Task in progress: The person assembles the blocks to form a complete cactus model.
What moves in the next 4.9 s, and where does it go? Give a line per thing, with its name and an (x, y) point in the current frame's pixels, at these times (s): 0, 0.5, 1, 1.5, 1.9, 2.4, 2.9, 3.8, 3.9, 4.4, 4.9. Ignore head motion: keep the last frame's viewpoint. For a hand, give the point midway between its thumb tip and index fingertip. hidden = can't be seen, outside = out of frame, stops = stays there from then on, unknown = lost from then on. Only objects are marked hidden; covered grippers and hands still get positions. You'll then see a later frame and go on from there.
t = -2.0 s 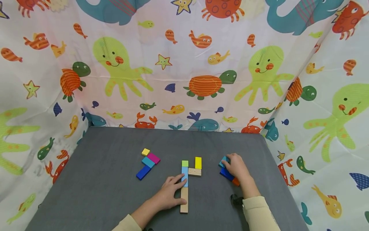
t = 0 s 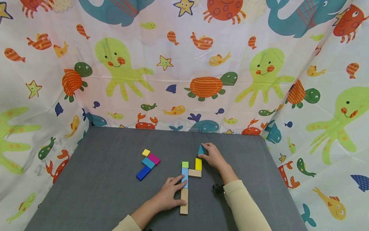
left hand: (189, 190) (190, 191) (190, 190) (190, 190) (189, 190) (189, 190) (190, 190) (154, 168) (153, 168) (149, 172) (150, 176)
right hand: (202, 148) (199, 150) (198, 151) (199, 150) (199, 152) (198, 160) stops

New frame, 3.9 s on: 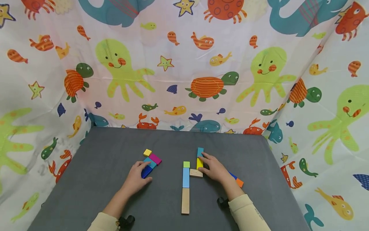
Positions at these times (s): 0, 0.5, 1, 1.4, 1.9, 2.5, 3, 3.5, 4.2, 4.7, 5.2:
dark blue rectangular block: (146, 171) (146, 173) (148, 176) (154, 174) (166, 164) (177, 154) (185, 150) (187, 154) stops
left hand: (154, 168) (151, 172) (151, 176) (158, 174) (169, 163) (181, 153) (188, 149) (190, 153) (189, 155) (191, 164) (193, 177)

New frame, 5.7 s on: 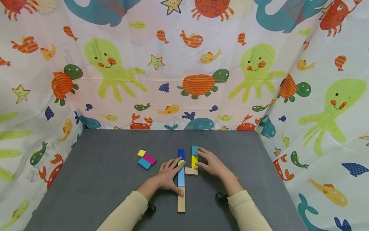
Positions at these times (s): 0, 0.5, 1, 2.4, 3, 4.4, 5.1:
dark blue rectangular block: (227, 172) (227, 172) (227, 172) (217, 166) (211, 158) (191, 141) (182, 143)
right hand: (197, 157) (210, 157) (221, 162) (216, 165) (210, 157) (191, 141) (182, 142)

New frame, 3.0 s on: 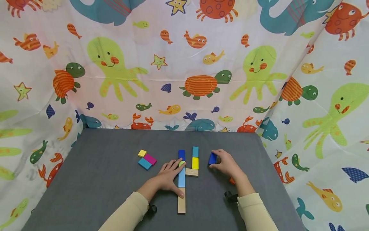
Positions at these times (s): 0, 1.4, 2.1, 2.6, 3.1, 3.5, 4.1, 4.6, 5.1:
dark blue rectangular block: (213, 159) (192, 142) (183, 143) stops
right hand: (211, 158) (192, 141) (183, 142) (182, 144) (183, 137) (186, 137) (195, 146) (204, 154) (216, 162)

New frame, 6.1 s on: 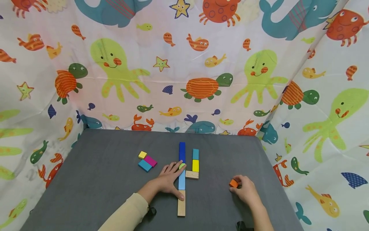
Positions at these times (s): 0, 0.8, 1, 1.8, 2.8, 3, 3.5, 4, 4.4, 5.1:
orange cube: (234, 183) (229, 173) (224, 166) (206, 146) (193, 140) (190, 138) (184, 137) (183, 138) stops
right hand: (232, 183) (228, 173) (224, 166) (206, 146) (193, 139) (190, 138) (184, 136) (183, 138) (183, 136) (188, 138)

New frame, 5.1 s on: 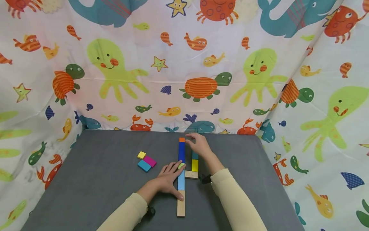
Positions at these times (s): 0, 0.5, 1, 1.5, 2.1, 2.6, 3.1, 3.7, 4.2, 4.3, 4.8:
teal rectangular block: (144, 166) (144, 166) (144, 166) (144, 166) (144, 166) (144, 166) (145, 166) (147, 170) (151, 168) (153, 168) (162, 163)
right hand: (187, 138) (191, 150) (194, 159) (194, 161) stops

